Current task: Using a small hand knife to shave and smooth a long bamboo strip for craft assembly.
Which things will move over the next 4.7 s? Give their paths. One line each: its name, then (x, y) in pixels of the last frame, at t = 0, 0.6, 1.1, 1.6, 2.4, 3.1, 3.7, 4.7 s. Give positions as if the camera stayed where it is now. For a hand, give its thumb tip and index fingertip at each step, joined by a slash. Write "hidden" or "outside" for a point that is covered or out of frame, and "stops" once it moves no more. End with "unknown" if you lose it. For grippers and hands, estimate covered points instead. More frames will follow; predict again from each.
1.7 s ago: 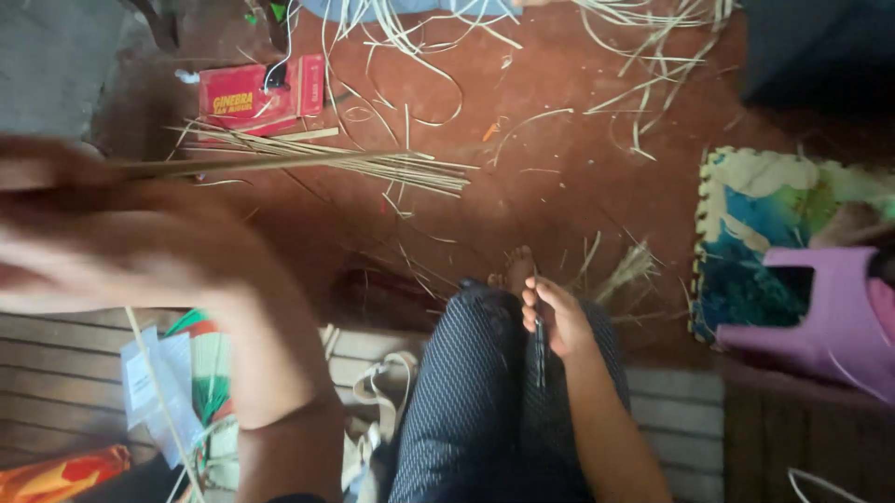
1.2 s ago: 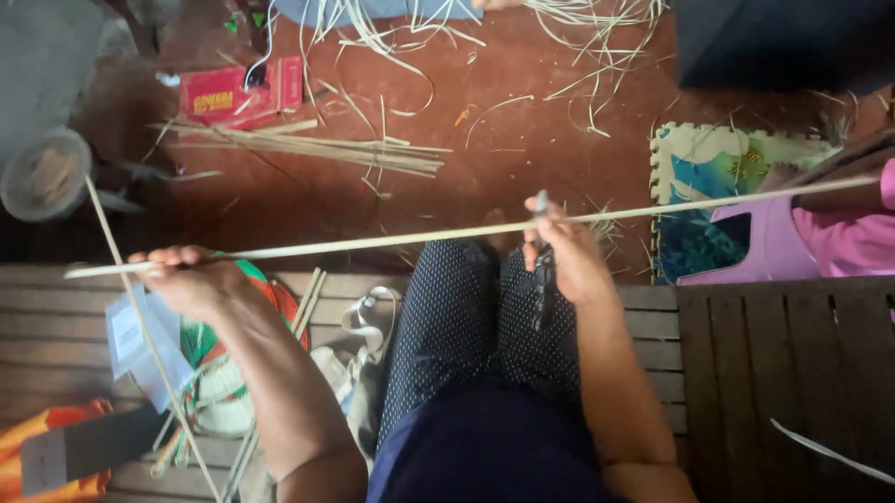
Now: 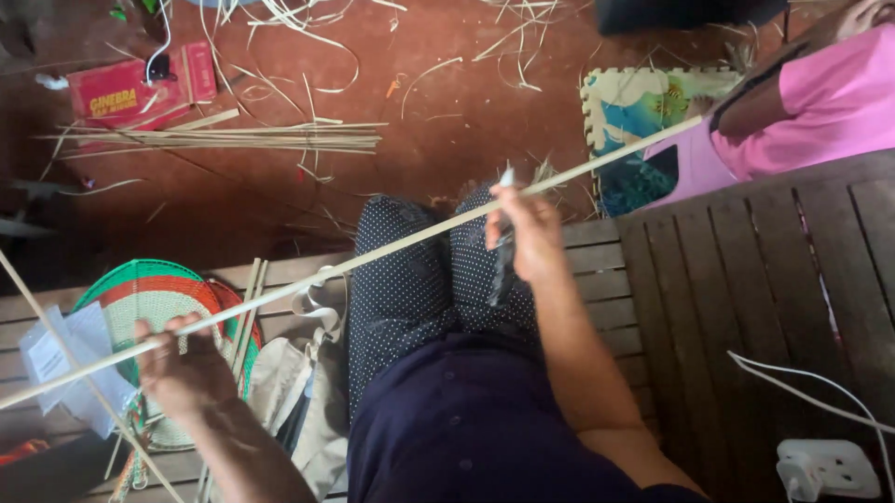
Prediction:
long flat bamboo strip: (336, 270) (319, 296) (449, 288) (426, 308) (415, 249) (451, 263) (449, 246) (441, 337)
small black-handled knife: (502, 240) (556, 234) (522, 273) (527, 244) (495, 273) (503, 266) (492, 296) (595, 165)
left hand: (165, 327)/(141, 323) (168, 369)/(160, 360) (416, 363)/(426, 341) (422, 325)/(423, 304) (390, 300)/(399, 293) (371, 359)/(383, 351) (414, 293)/(429, 301) (424, 357)/(419, 372)
right hand: (504, 193)/(491, 195) (574, 186)/(562, 184) (509, 218)/(504, 221) (528, 197)/(521, 200) (490, 262)/(485, 237) (488, 235)/(469, 214) (479, 275)/(447, 261) (611, 138)/(595, 148)

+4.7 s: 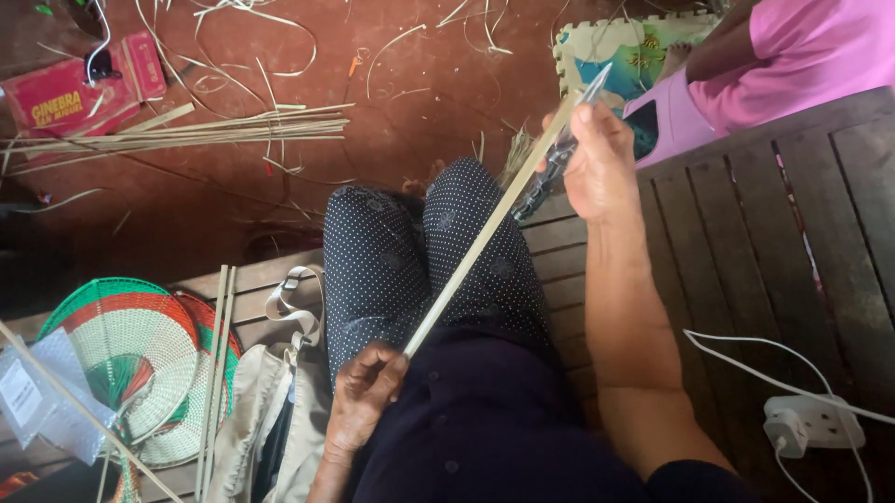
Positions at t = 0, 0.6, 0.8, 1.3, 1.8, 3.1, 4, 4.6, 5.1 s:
long flat bamboo strip: (415, 342) (437, 303) (446, 311) (443, 317) (440, 322) (435, 322) (436, 328) stops
small black-handled knife: (564, 144) (546, 159) (563, 163) (556, 170) (552, 170) (546, 176) (544, 182) (549, 176) (552, 184)
left hand: (403, 360)/(400, 376) (431, 320)/(442, 296) (437, 332)/(445, 305) (435, 337)/(443, 310) (433, 339)/(445, 316) (437, 340)/(439, 306) (436, 348)/(437, 318) (436, 353)/(437, 322) (439, 353)/(444, 324)
right hand: (578, 114)/(562, 125) (530, 149)/(531, 151) (545, 165)/(551, 155) (536, 176)/(543, 163) (532, 180)/(538, 163) (536, 177)/(534, 160) (524, 190)/(531, 169) (523, 186)/(529, 177) (530, 186)/(537, 180)

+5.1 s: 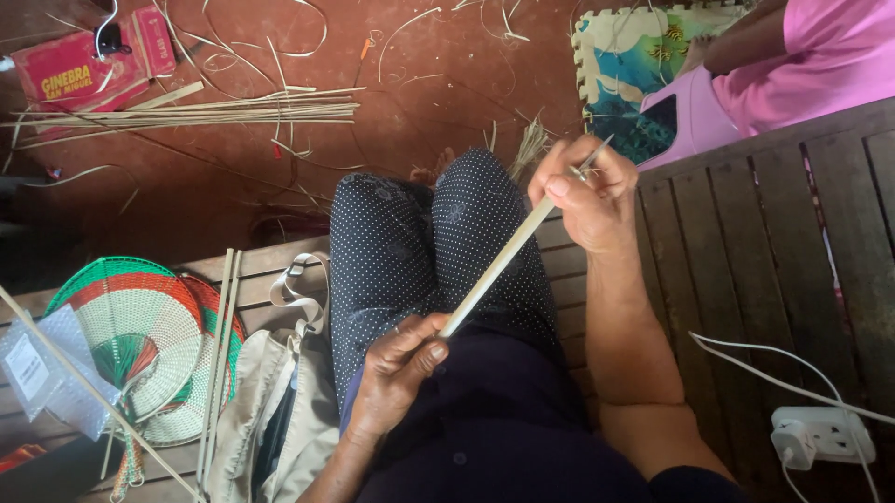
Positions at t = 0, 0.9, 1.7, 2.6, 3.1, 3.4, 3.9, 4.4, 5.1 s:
long flat bamboo strip: (447, 328) (445, 331) (451, 329) (450, 342) (446, 342) stops
small black-handled knife: (571, 180) (565, 184) (572, 188) (567, 206) (571, 206) (578, 214) (571, 208) stops
left hand: (445, 349)/(451, 320) (443, 350)/(448, 321) (443, 349)/(453, 323) (450, 361)/(450, 334) stops
right hand: (547, 181)/(555, 175) (545, 184)/(547, 181) (545, 191)/(568, 198) (573, 215)/(566, 202) (561, 221)/(562, 190) (558, 253)/(567, 223) (556, 230)/(563, 196) (558, 225)/(563, 209) (553, 227)/(560, 205)

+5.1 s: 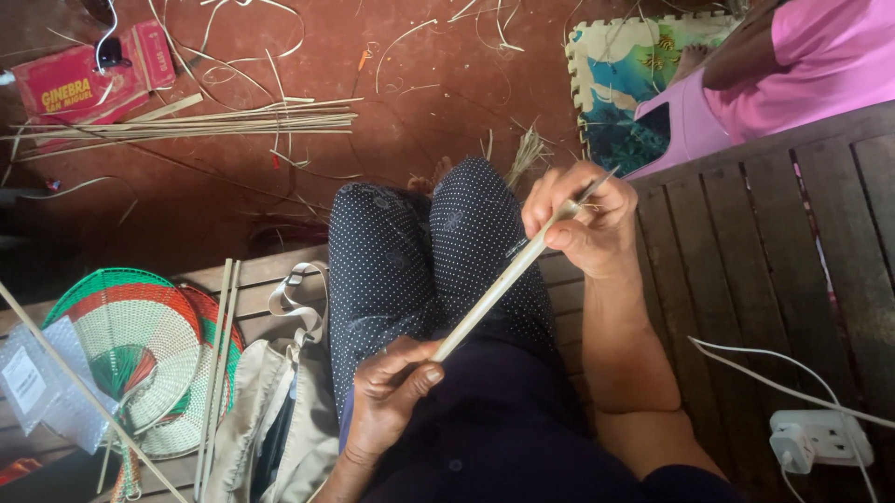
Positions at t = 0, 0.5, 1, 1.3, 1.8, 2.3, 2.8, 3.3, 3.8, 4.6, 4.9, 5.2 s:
long flat bamboo strip: (441, 354) (440, 353) (441, 353) (441, 353) (442, 351) (439, 355) (440, 358) (435, 351) (435, 333) (438, 315) (437, 285) (446, 295)
small black-handled knife: (565, 211) (564, 210) (563, 210) (566, 210) (569, 210) (565, 217) (569, 221) (548, 227) (489, 263) (473, 236) (464, 231) (493, 220)
thin bamboo sliver: hidden hidden hidden hidden hidden hidden hidden (563, 211) (541, 207) (553, 138) (536, 119) (564, 106)
left hand: (440, 370)/(441, 344) (440, 370)/(442, 343) (440, 370)/(443, 344) (440, 369)/(443, 343) (441, 368)/(446, 341) (437, 372)/(442, 346) (436, 375)/(443, 351) (439, 368)/(439, 338) (440, 346)/(435, 325) (435, 338)/(437, 304) (427, 316)/(427, 280) (422, 347)/(431, 317)
right hand: (546, 234)/(553, 212) (543, 229)/(550, 217) (540, 223)/(549, 218) (539, 218)/(551, 217) (537, 214)/(556, 219) (528, 252)/(557, 224) (519, 278)/(543, 236) (545, 230)/(520, 244) (488, 269)/(470, 282) (483, 245)/(464, 264) (454, 253)/(443, 277) (499, 209)/(475, 246)

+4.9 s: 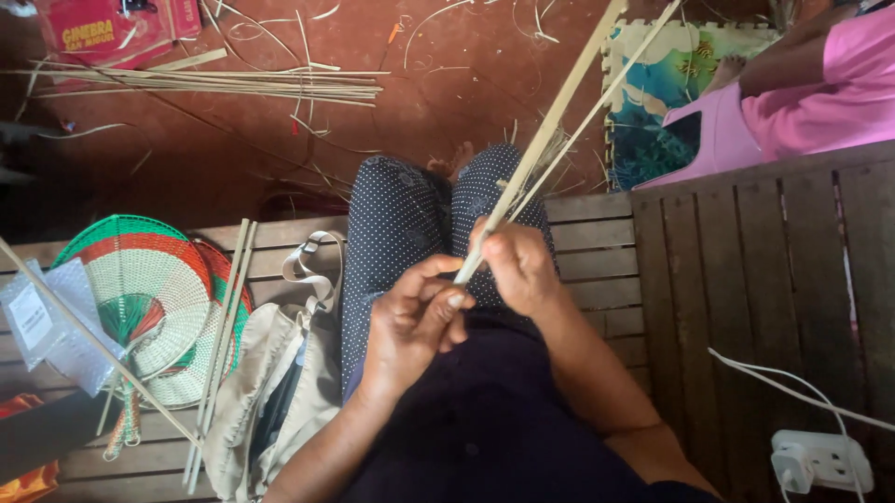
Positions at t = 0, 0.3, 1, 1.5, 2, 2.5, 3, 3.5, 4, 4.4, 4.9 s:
long flat bamboo strip: (468, 268) (476, 279) (468, 212) (478, 218) (499, 207) (481, 175) (505, 152) (481, 125) (479, 109) (439, 105) (501, 67)
small black-handled knife: (503, 217) (535, 209) (506, 212) (489, 214) (514, 205) (510, 200) (505, 194) hidden hidden hidden (501, 211)
thin bamboo sliver: (596, 109) (627, 99) (545, 92) (562, 87) (597, 76) (549, 99) (577, 59) (566, 87) (542, 73) (506, 59) (553, 9)
left hand: (455, 298)/(459, 262) (444, 329)/(456, 299) (433, 283)/(441, 249) (426, 319)/(436, 290) (416, 340)/(428, 310) (423, 309)/(431, 278) (423, 336)/(432, 305) (420, 304)/(425, 268) (425, 314)/(429, 278) (415, 266)/(418, 233) (504, 89)/(509, 87)
right hand: (492, 237)/(474, 261) (545, 197)/(510, 233) (468, 220)/(458, 248) (491, 202)/(474, 225) (526, 173)/(495, 210) (456, 237)/(449, 265) (515, 159)/(490, 191) (447, 227)/(450, 260) (464, 196)/(460, 233) (428, 198)/(437, 235) (485, 138)/(480, 198)

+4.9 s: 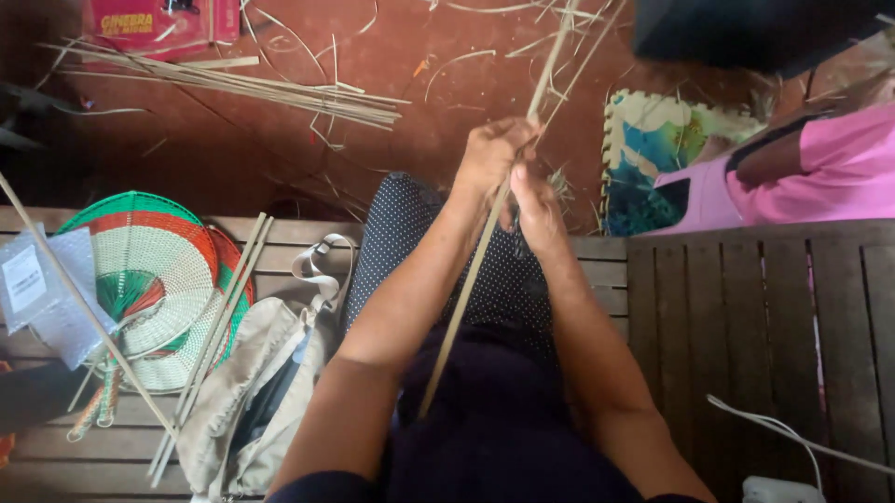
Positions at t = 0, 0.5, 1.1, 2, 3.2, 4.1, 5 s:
long flat bamboo strip: (536, 105) (499, 112) (462, 103) (378, 42) (297, 154) (207, 176) (281, 245)
small black-handled knife: (519, 231) hidden hidden hidden (608, 322) (645, 306) (628, 300)
thin bamboo sliver: (585, 64) (553, 95) (512, 197) (582, 292) (515, 88) (515, 88) hidden
left hand: (535, 124)/(538, 123) (508, 115)/(511, 114) (466, 107)/(472, 113) (388, 39)/(384, 21) (294, 155)/(297, 148) (233, 174)/(233, 184) (246, 237)/(227, 219)
right hand: (515, 163)/(499, 218) (516, 196)/(505, 246) (512, 319)/(535, 346) (589, 323)/(606, 353) (617, 313)/(619, 282) (675, 268)/(662, 279) (661, 269)/(650, 266)

